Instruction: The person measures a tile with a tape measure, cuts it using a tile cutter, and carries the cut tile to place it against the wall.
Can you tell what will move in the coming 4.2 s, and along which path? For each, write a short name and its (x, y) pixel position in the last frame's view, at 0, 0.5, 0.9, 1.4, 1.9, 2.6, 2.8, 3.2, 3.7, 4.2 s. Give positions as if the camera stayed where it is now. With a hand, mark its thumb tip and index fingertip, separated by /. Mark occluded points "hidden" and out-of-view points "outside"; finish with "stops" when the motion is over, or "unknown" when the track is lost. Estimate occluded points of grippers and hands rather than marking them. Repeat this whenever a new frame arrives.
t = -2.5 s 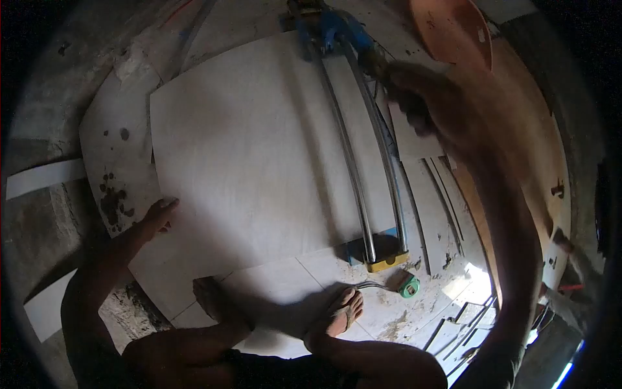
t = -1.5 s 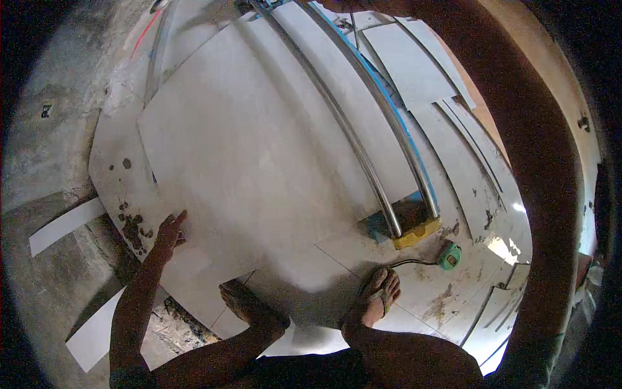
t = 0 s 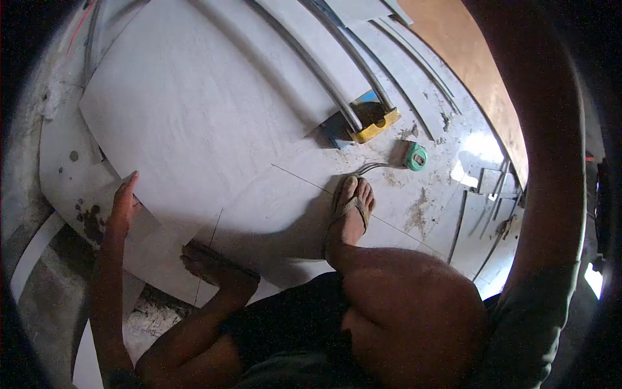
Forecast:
blue tile cutter lever handle: hidden (418, 105) (415, 129) (419, 134) (419, 132) (420, 134) (419, 132) (418, 130) (416, 131) (411, 130)

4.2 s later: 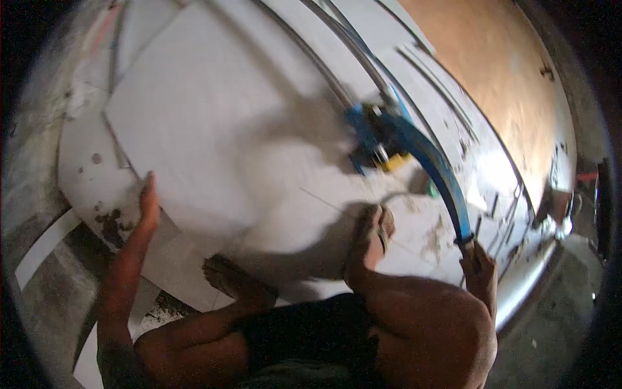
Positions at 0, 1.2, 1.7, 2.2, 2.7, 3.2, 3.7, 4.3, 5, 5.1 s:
large white floor tile: (228, 112) (228, 112) (228, 112) (228, 112) (228, 112) (228, 112) (228, 112) (228, 112) (223, 114) (219, 122)
blue tile cutter lever handle: (432, 160) outside outside outside outside outside outside outside stops
left hand: (151, 175)/(153, 180) (152, 175)/(155, 182) (152, 174)/(157, 180) (156, 179)/(155, 181) (170, 187)/(156, 177) (157, 176)/(156, 182) (153, 175)/(155, 182) (149, 173)/(164, 178) (134, 169)/(150, 184) (133, 180)/(147, 192)
right hand: (464, 263)/(467, 239) outside outside outside outside outside outside (236, 63)/(250, 47) (305, 172)/(305, 169) (304, 182)/(302, 180)

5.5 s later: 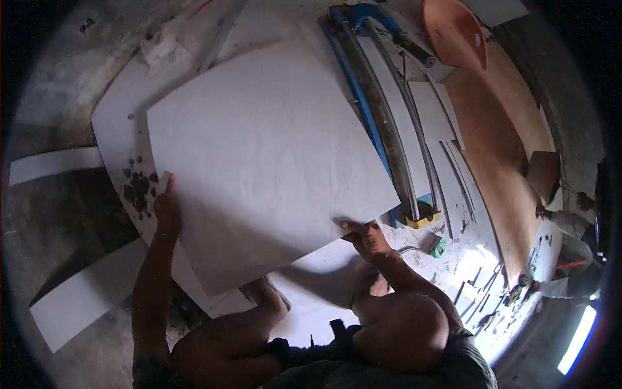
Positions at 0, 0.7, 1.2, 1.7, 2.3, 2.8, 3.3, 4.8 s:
large white floor tile: (262, 160) (207, 294) outside outside hidden hidden hidden hidden
left hand: (170, 192)/(167, 176) (50, 317)/(80, 326) unknown
right hand: (347, 222)/(343, 212) (533, 373)/(518, 341) unknown

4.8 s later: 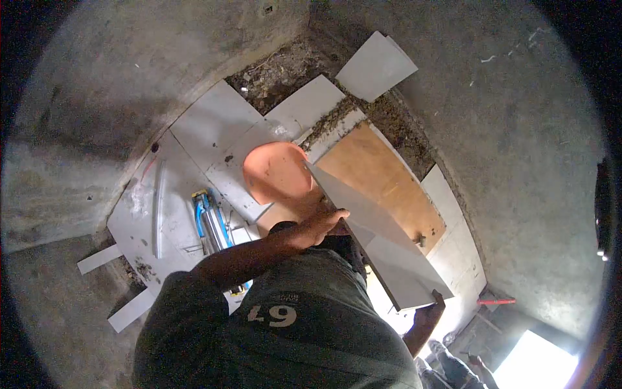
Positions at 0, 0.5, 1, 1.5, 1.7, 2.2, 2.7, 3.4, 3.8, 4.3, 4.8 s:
large white floor tile: (381, 243) (405, 185) (383, 114) (327, 51) (333, 51) (316, 11) (266, 5) (255, 11) (252, 5) (266, 7) (269, 19)
left hand: (351, 215)/(350, 214) (388, 157)/(377, 166) (361, 93)/(356, 99) (298, 56)/(298, 61) (297, 74)/(305, 80) (304, 29)/(300, 30) outside (250, 16)/(247, 17) (244, 13)/(239, 14) (245, 14)/(240, 15) (242, 20)/(232, 21)
right hand: (434, 292)/(431, 285) (448, 254)/(446, 252) (425, 162)/(425, 163) (377, 63)/(377, 65) (370, 44)/(371, 46) (328, 7)/(330, 7) (291, 2)/(291, 2) (267, 13)/(261, 15) (252, 7)/(249, 6) (302, 34)/(300, 31) (341, 91)/(344, 92)

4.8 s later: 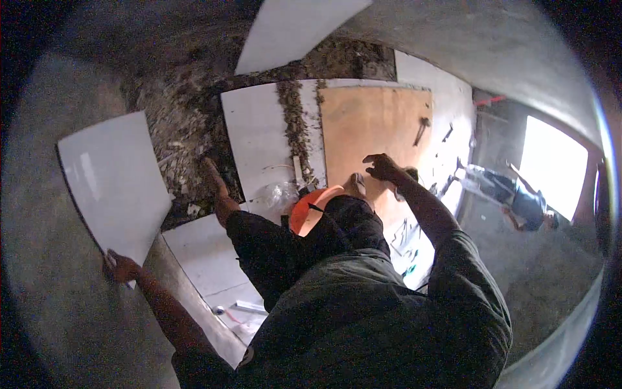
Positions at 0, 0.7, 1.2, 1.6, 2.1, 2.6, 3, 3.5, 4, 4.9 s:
large white floor tile: (115, 190) (140, 182) hidden hidden hidden hidden hidden hidden hidden hidden
left hand: (109, 247)/(108, 263) (190, 170)/(175, 176) (450, 195)/(448, 185) (464, 208)/(462, 200) (465, 218)/(463, 211) (464, 234)/(462, 229) (457, 254)/(456, 252) (451, 276)/(450, 273) (447, 279)/(447, 276) (452, 284)/(452, 281)
right hand: (367, 169)/(364, 161) (403, 242)/(403, 239) (419, 238)/(417, 235) (419, 279)/(416, 278) (426, 278)/(423, 277) (430, 286)/(428, 287) (416, 294)/(414, 292) (442, 314)/(441, 313) (424, 305)/(423, 306) (435, 302)/(434, 301)

